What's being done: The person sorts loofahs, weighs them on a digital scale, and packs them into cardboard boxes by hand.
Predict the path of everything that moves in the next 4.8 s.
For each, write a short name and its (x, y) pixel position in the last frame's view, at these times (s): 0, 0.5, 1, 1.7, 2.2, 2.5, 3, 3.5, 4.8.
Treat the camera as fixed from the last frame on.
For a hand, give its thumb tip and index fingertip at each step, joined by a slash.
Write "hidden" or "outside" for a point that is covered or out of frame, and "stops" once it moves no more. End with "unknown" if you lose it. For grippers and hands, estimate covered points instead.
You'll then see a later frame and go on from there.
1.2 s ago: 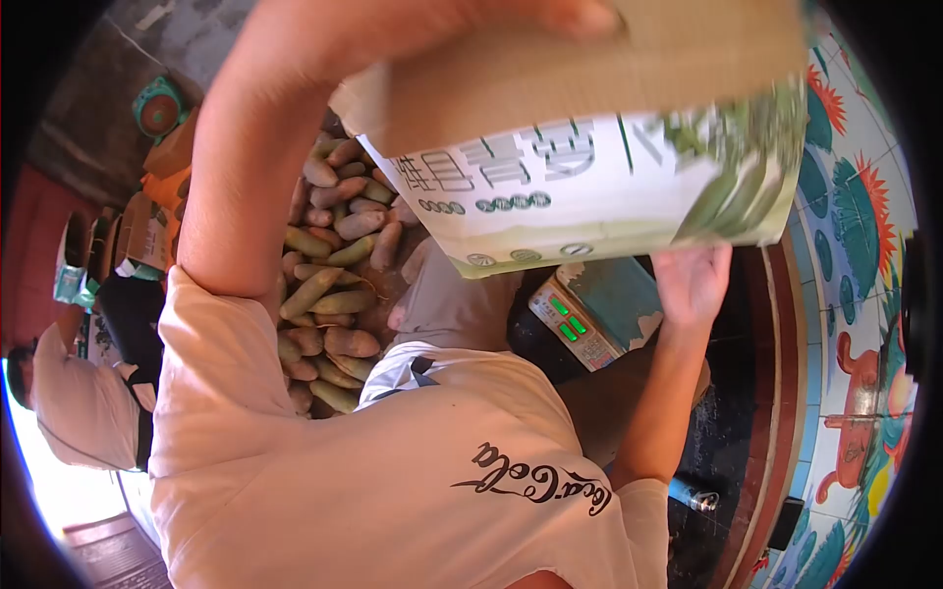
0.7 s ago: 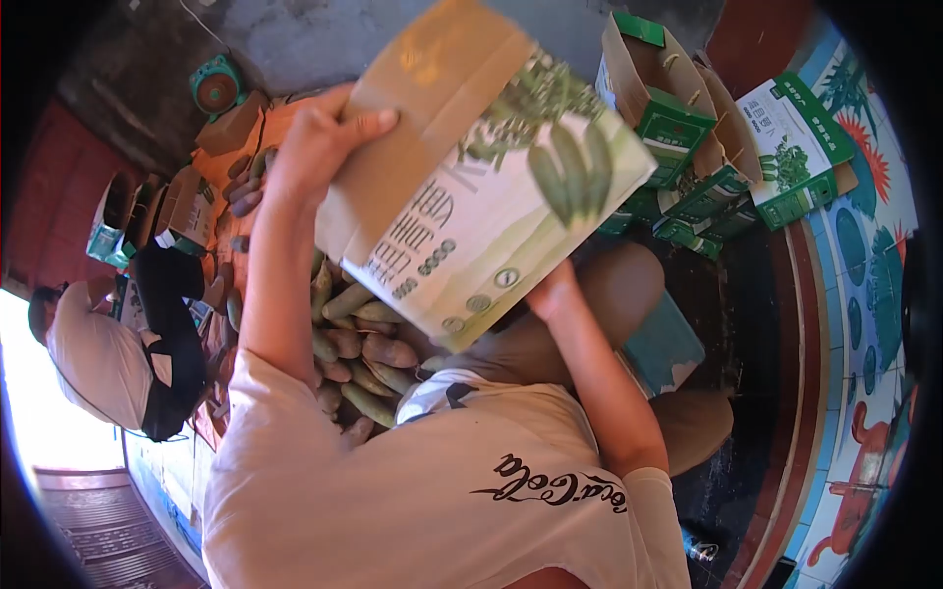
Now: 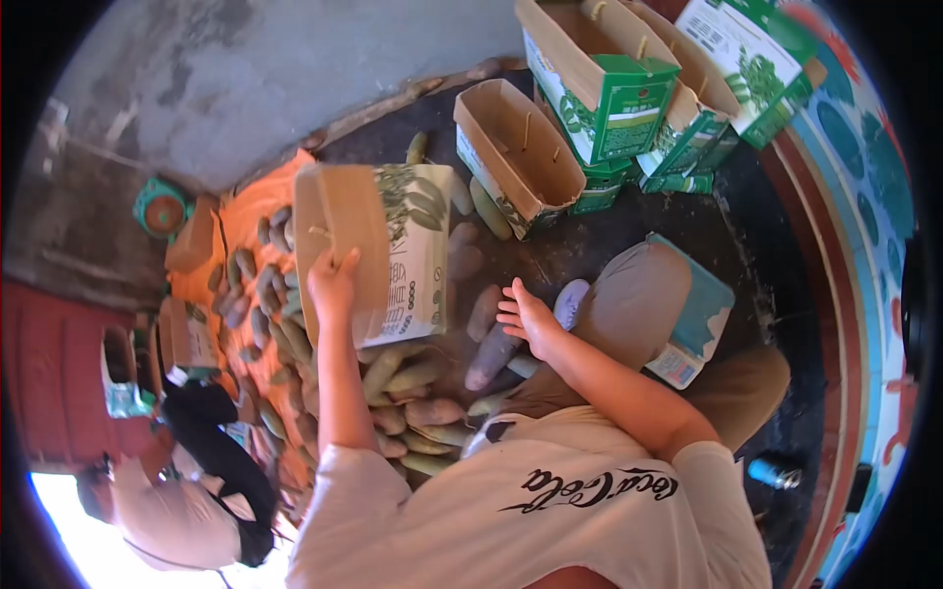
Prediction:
white and green printed cardboard box: (374, 253) (378, 276) (385, 298) (437, 163) (481, 142) (476, 126) (484, 128) (512, 134) (512, 134)
digital scale with worn teal platform: (693, 317) (693, 317) (693, 317) (693, 317) (693, 317) (693, 317) (693, 317) (678, 312) (651, 308)
left hand: (354, 252)/(347, 249) (279, 299)/(285, 289) (323, 336)/(348, 319) (312, 165)/(325, 160) (400, 107)/(407, 108) (406, 90)/(410, 91) (423, 103)/(386, 107) (625, 193)/(594, 140) (699, 246)/(685, 208)
right hand: (515, 277)/(504, 291) (471, 269)/(461, 291) (454, 299)/(468, 291) (574, 200)/(556, 202) (581, 216)/(566, 215) (566, 227)/(555, 223) (662, 249)/(650, 232) (728, 348)/(717, 352) (700, 358)/(680, 364)

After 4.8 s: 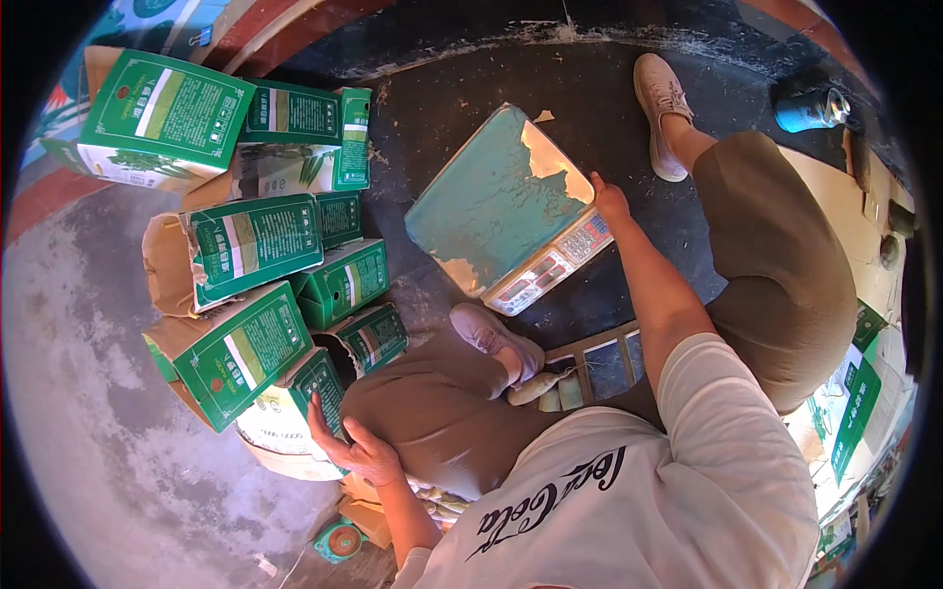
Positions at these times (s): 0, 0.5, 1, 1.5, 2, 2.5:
digital scale with worn teal platform: (510, 209) (510, 241) stops
left hand: (343, 420)/(308, 407) (340, 431)/(301, 412) (369, 528)/(431, 489) (437, 580)/(478, 533) (558, 555)/(556, 555) (562, 577)/(560, 565)
right hand: (593, 171)/(595, 191) (530, 155)/(524, 152) (515, 452)/(533, 407) (699, 522)/(717, 508) (635, 562)/(635, 562) (616, 571)/(610, 561)

